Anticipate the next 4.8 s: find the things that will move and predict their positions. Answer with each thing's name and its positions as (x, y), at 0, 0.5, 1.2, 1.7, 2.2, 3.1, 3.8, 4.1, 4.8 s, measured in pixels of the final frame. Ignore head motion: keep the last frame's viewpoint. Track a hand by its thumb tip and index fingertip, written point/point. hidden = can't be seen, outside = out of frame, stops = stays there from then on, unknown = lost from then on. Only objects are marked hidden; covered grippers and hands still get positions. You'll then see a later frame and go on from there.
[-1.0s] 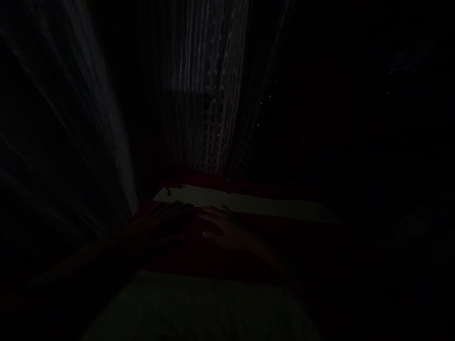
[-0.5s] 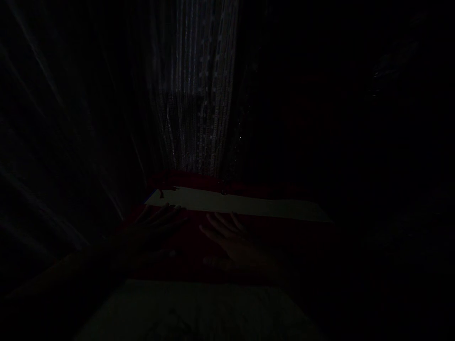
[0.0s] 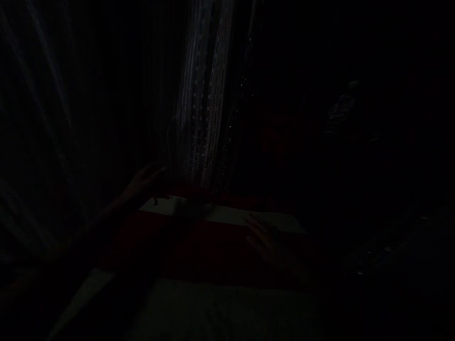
right hand: (245, 241)/(243, 223) (235, 250)/(234, 230) (238, 248)/(235, 227) (235, 251)/(233, 230) (237, 249)/(235, 228) (237, 247)/(237, 227) stops

